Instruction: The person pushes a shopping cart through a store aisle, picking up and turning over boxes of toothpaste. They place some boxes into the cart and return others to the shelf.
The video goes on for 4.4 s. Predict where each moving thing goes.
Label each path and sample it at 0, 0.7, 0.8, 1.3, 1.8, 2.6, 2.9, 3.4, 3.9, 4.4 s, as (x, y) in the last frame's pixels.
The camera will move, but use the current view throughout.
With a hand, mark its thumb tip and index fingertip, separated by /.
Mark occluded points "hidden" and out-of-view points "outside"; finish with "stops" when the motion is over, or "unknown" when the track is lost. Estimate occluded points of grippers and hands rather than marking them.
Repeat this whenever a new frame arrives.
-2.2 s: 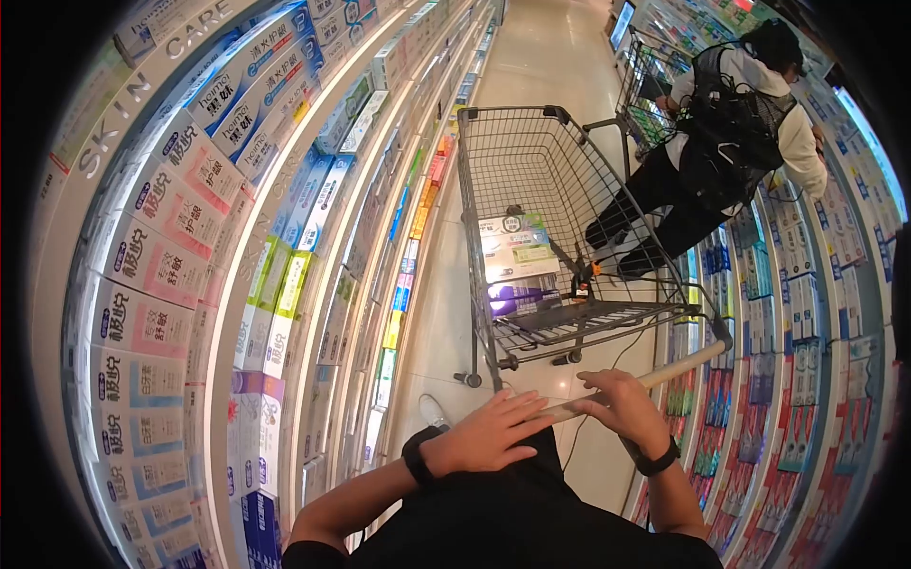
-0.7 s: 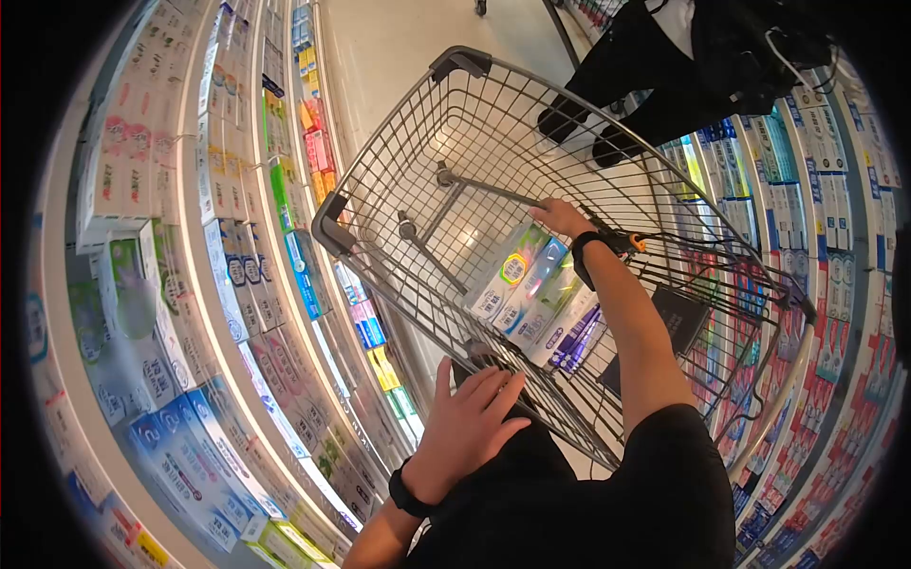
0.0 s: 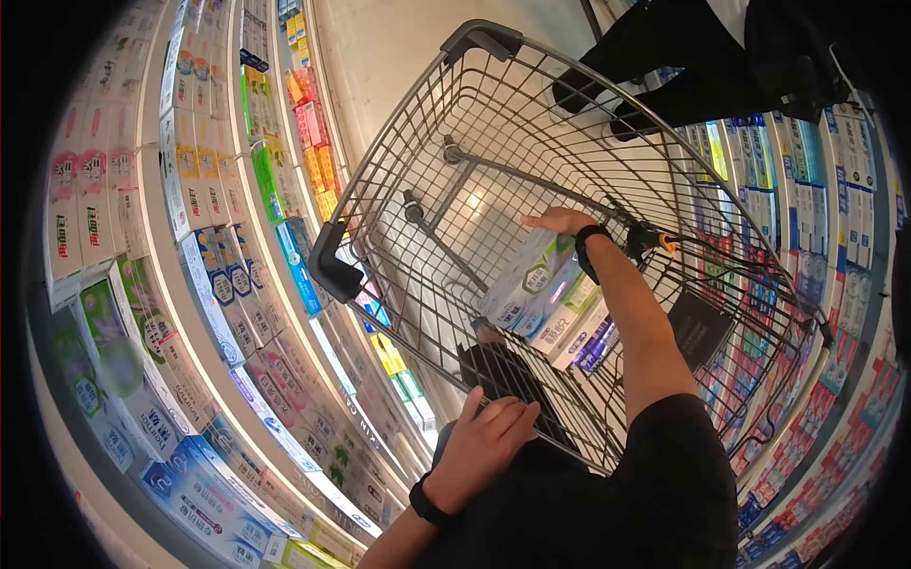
metal shopping cart: (548, 256) (556, 261) (558, 263) (581, 264) (573, 220) stops
green and white toothpaste box: (532, 284) (525, 294) (529, 300) (616, 385) outside outside outside outside (156, 531) (121, 476)
green and white toothpaste box: (524, 277) (532, 303) (535, 308) (594, 308) outside outside (473, 563) (401, 497) (345, 492) (262, 431)
left hand: (531, 437)/(536, 409) (532, 438)/(537, 410) (533, 439)/(537, 412) (534, 472)/(534, 435) outside outside outside outside (204, 526)/(197, 515) (177, 487)/(170, 477)
right hand: (521, 222)/(542, 234) (567, 288)/(543, 248) (569, 291)/(546, 253) (651, 297)/(638, 264) outside outside outside/(514, 554) (443, 471)/(413, 411) (206, 433)/(235, 405) (148, 440)/(161, 368)

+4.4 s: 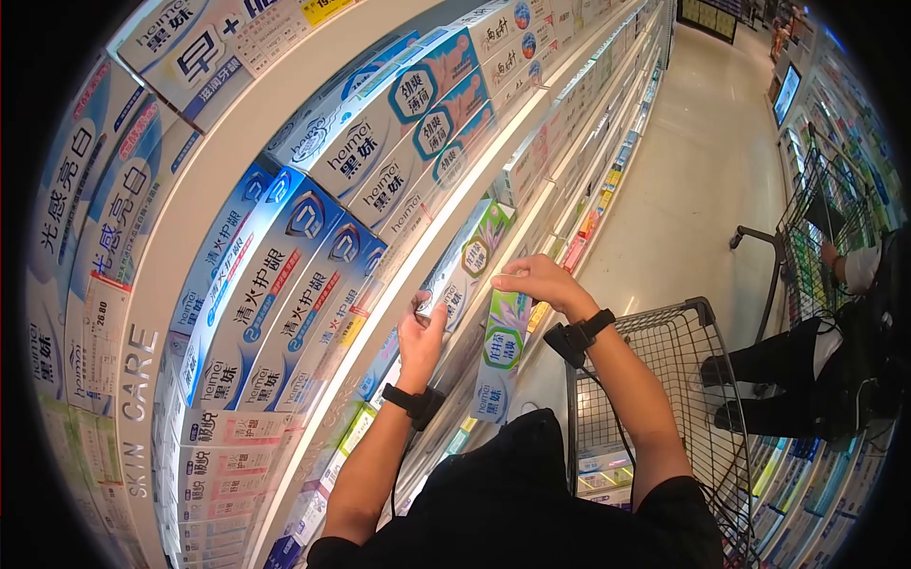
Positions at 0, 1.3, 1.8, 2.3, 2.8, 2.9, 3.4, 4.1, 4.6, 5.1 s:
green and white toothpaste box: (468, 266) (478, 242) (477, 246) (478, 242) (479, 241) (475, 244) (475, 244) (475, 244) hidden hidden
green and white toothpaste box: (503, 350) (498, 328) (503, 323) (503, 323) (504, 327) (508, 329) (525, 325) (473, 289) (456, 269) (470, 250)
left hand: (443, 306)/(431, 297) (447, 310)/(435, 279) (451, 312)/(440, 280) (453, 311)/(441, 278) (453, 309)/(441, 278) (452, 309)/(441, 278) (451, 322)/(430, 286) (442, 348)/(432, 329) (430, 327)/(415, 329) (440, 293)/(428, 303)
right hand: (495, 285)/(507, 276) (476, 282)/(493, 260) (477, 278)/(496, 259) (477, 279)/(495, 260) (484, 280)/(501, 261) (488, 281)/(506, 263) (537, 256)/(545, 250) (528, 213)/(520, 216) (489, 248)/(496, 233) (501, 232)/(508, 216)

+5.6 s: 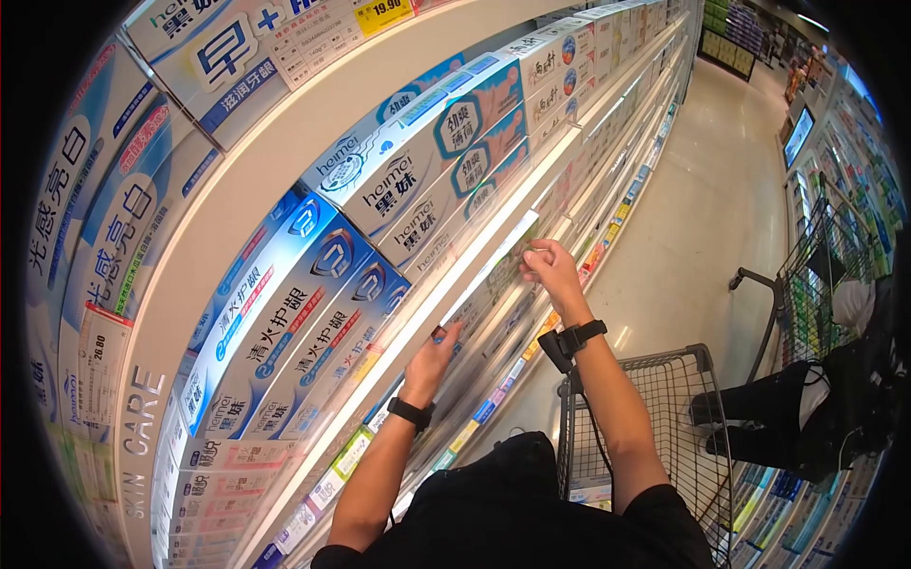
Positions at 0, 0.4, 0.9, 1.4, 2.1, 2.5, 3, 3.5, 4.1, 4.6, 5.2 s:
right hand: (526, 254)/(530, 244) (521, 250)/(525, 241) (527, 250)/(529, 243) (527, 247)/(530, 242) (533, 235)/(533, 233) (535, 232)/(533, 234) (534, 233)/(532, 236) (546, 239)/(545, 243) (532, 252)/(531, 256) (539, 230)/(532, 248) (536, 228)/(534, 247)

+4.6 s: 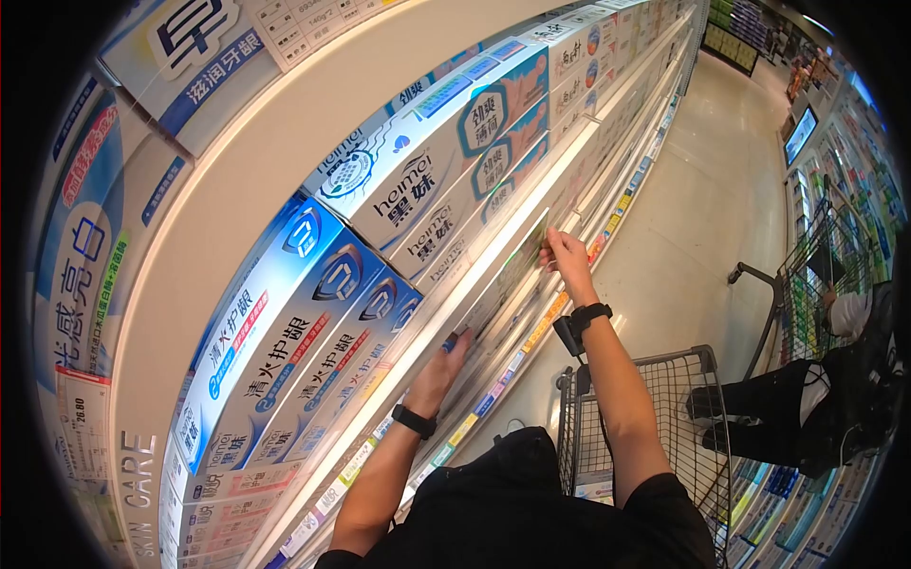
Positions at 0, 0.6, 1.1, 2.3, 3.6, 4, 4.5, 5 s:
metal shopping cart: (643, 459) (643, 459) (643, 459) (643, 459) (634, 541) (630, 526) (627, 519) (638, 528)
green and white toothpaste box: (504, 276) (504, 276) (503, 280) (473, 236) stops
pair of blue and white toothpaste boxes: hidden hidden hidden outside (609, 492) (601, 485) (593, 483) (634, 495)
left hand: (469, 337)/(452, 320) (471, 338)/(454, 323) (466, 346)/(446, 332) outside (625, 495)/(619, 472) (606, 494)/(586, 475) (591, 492)/(582, 471) (637, 505)/(628, 488)
right hand: (550, 228)/(542, 246) (547, 225)/(544, 245) (551, 232)/(546, 251) outside outside outside outside outside

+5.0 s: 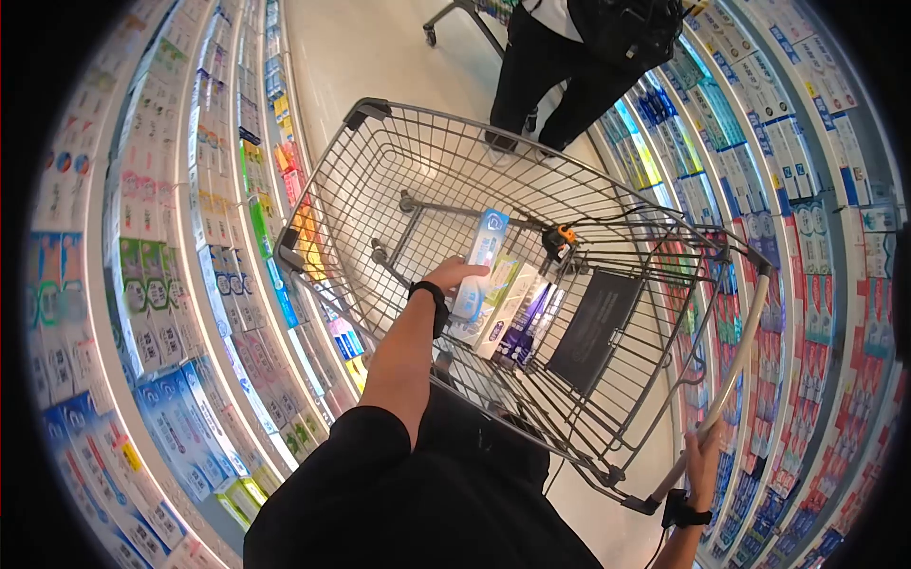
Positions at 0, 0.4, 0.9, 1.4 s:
metal shopping cart: (527, 284) (545, 337) (431, 482) (431, 482)
pair of blue and white toothpaste boxes: (478, 267) (542, 380) outside (291, 563)
left hand: (489, 271)/(475, 267) (553, 413)/(530, 313) outside/(405, 544) outside/(279, 554)
right hand: (693, 434)/(724, 408) (719, 458)/(759, 416) outside/(435, 554) (287, 553)/(268, 518)

